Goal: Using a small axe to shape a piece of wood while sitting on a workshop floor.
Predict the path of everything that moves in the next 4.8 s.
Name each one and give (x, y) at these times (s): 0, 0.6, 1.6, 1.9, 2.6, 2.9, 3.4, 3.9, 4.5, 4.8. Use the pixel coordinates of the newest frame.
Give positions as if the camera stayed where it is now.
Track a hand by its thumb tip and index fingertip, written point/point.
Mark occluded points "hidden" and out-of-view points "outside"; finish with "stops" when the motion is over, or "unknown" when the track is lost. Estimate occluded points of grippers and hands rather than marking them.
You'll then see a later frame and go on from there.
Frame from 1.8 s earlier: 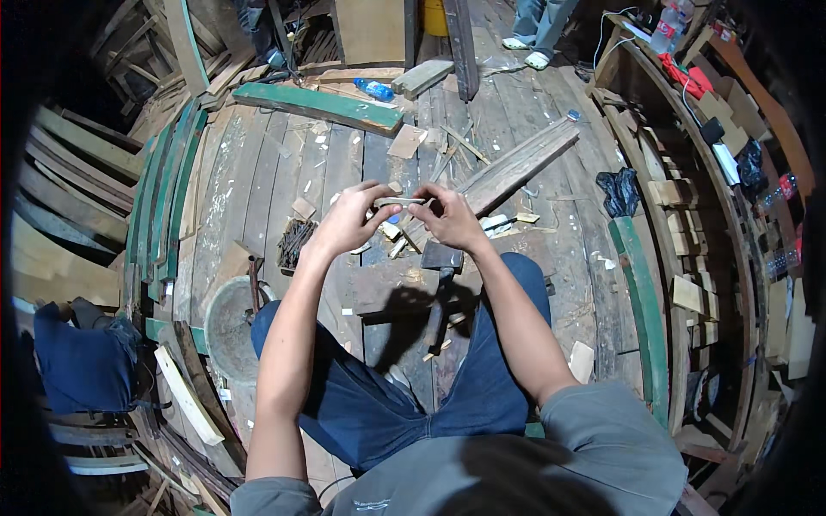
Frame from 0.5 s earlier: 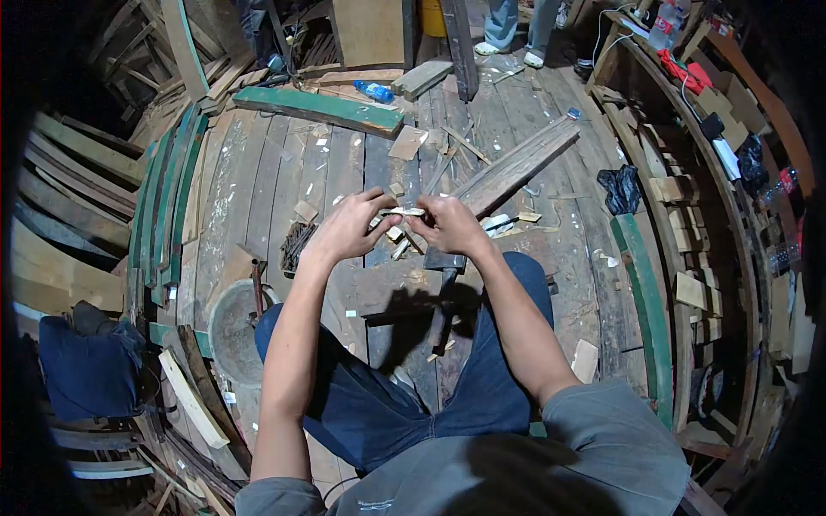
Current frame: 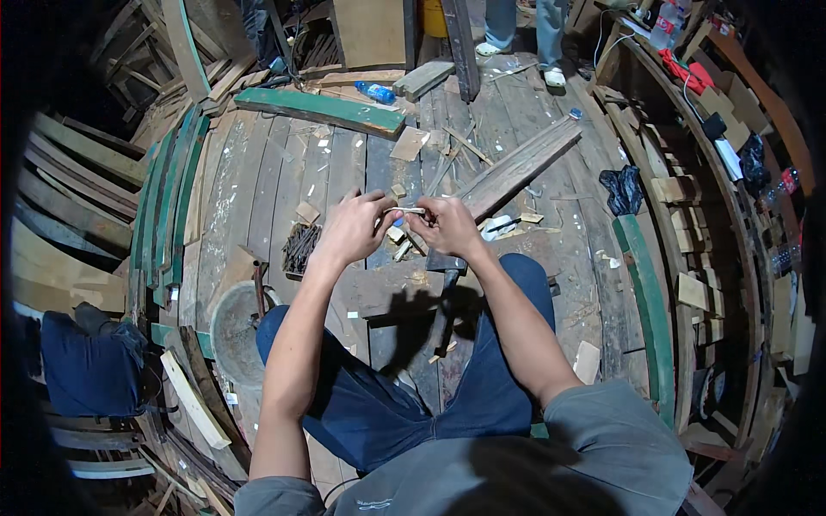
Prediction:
small pale wood piece: (407, 210) (410, 208) (405, 208) (414, 208) (419, 209) (420, 211) (426, 212) (426, 214) (420, 216) (422, 220)
left hand: (396, 212)/(390, 208) (402, 210)/(392, 208) (400, 217)/(393, 202) (409, 219)/(403, 201) (414, 220)/(409, 202) (414, 223)/(410, 205) (421, 225)/(414, 211) (423, 223)/(415, 210) (415, 224)/(408, 210) (409, 225)/(406, 212)
right hand: (409, 218)/(421, 213) (408, 215)/(419, 210) (414, 221)/(424, 210) (420, 211)/(428, 217) (422, 210)/(432, 216) (422, 211)/(430, 217) (424, 214)/(432, 219) (425, 214)/(434, 225) (421, 216)/(432, 230) (417, 233)/(427, 222)

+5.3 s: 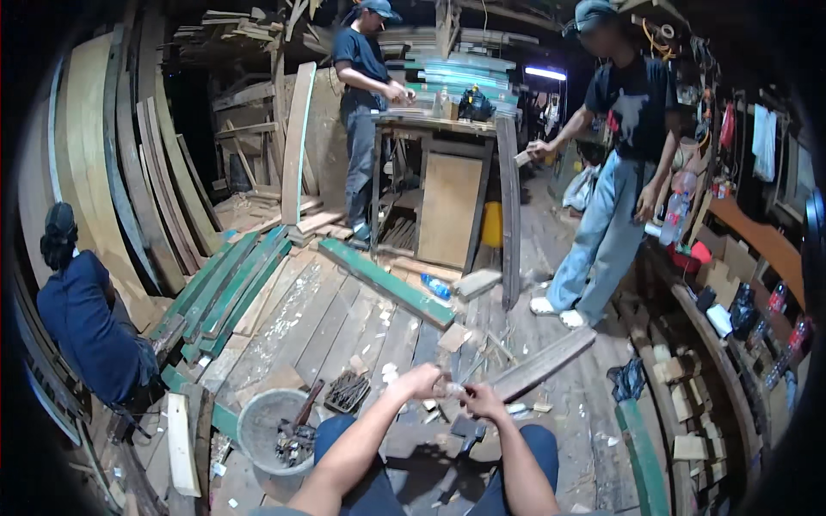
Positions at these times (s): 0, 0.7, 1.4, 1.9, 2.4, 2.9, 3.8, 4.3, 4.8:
small pale wood piece: (456, 390) (457, 389) (464, 392) (443, 396) (440, 396) (454, 396) (456, 393) stops
left hand: (447, 395)/(447, 379) (448, 391)/(448, 380) (454, 396)/(453, 387) (431, 401)/(427, 390) (430, 400)/(425, 389) (444, 400)/(441, 389) (450, 388)/(444, 378) (453, 396)/(449, 388) (451, 396)/(450, 389)

